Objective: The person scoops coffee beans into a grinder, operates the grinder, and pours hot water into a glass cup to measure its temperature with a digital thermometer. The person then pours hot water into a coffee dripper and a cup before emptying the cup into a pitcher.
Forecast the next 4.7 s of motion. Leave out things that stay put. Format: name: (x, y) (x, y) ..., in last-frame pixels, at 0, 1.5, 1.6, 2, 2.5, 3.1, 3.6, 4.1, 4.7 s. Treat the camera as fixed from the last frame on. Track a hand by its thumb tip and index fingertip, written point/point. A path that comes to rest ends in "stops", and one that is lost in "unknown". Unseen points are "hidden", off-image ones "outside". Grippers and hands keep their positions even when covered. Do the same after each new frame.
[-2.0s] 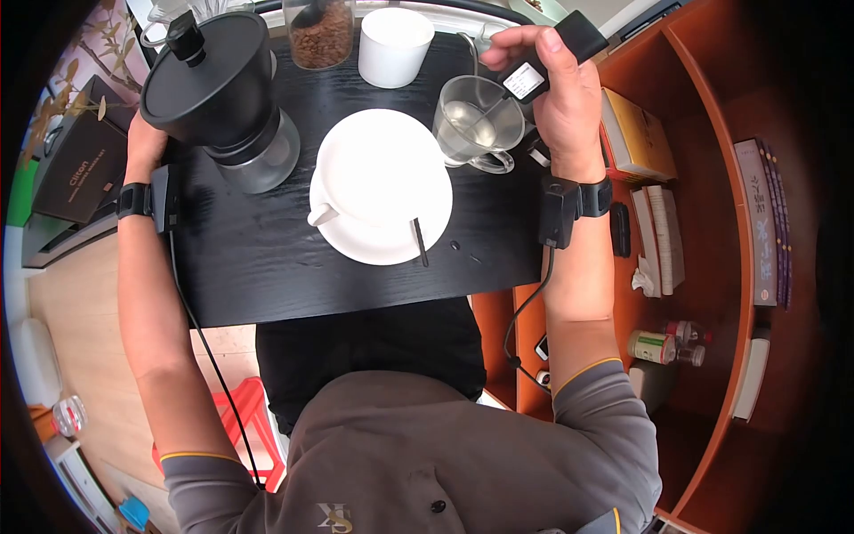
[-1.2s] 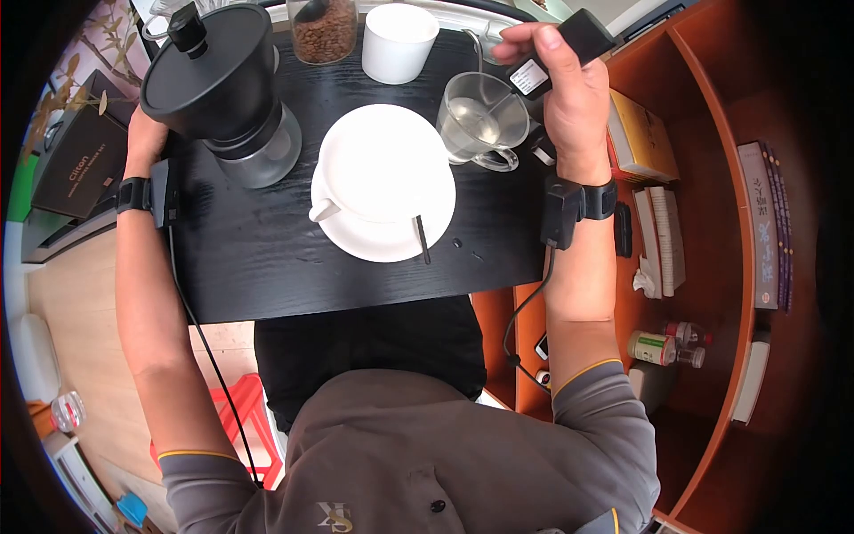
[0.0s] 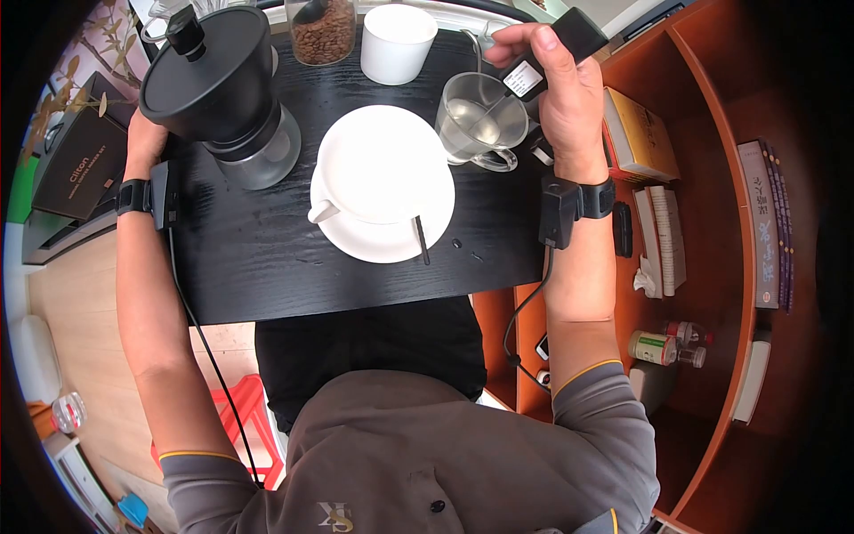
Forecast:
black digital probe thermometer: hidden (517, 75) (517, 75) (517, 76) (542, 69) (541, 67) (539, 68) (542, 70) (535, 72)

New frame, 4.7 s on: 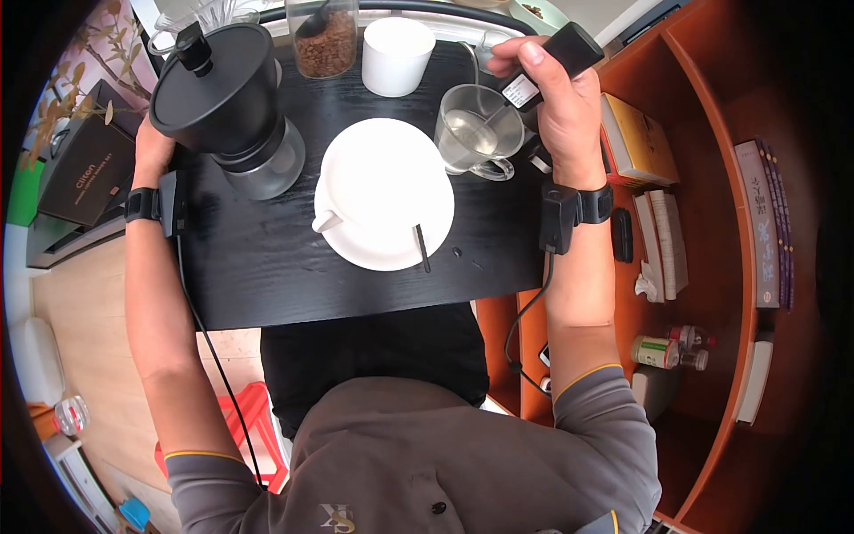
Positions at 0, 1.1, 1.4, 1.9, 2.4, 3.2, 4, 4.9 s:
right hand: (530, 46)/(499, 50) (539, 52)/(499, 51) (539, 49)/(501, 49) (538, 47)/(501, 48) (535, 45)/(500, 47) (533, 44)/(495, 50) (523, 47)/(496, 50) (536, 55)/(509, 70)

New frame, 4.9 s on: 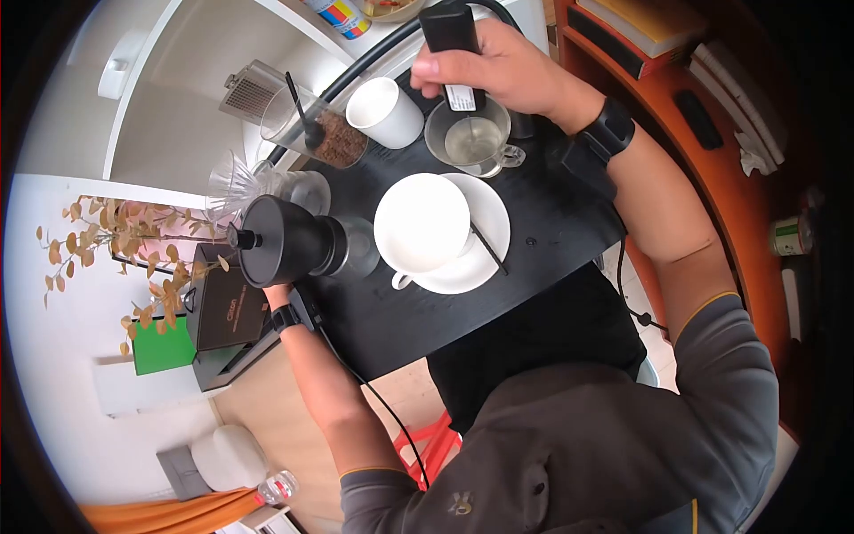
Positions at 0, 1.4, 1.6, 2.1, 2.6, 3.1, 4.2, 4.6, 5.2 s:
black digital probe thermometer: (458, 88) (488, 92) (497, 85) (496, 85) (500, 67) (503, 75) (497, 66) (487, 19) (378, 76)
right hand: (414, 74)/(431, 86) (459, 84)/(469, 77) (463, 108)/(468, 98) (469, 89)/(473, 82) (475, 102)/(474, 84) (480, 90)/(481, 79) (480, 49)/(483, 47) outside/(464, 2) (367, 61)/(388, 46)

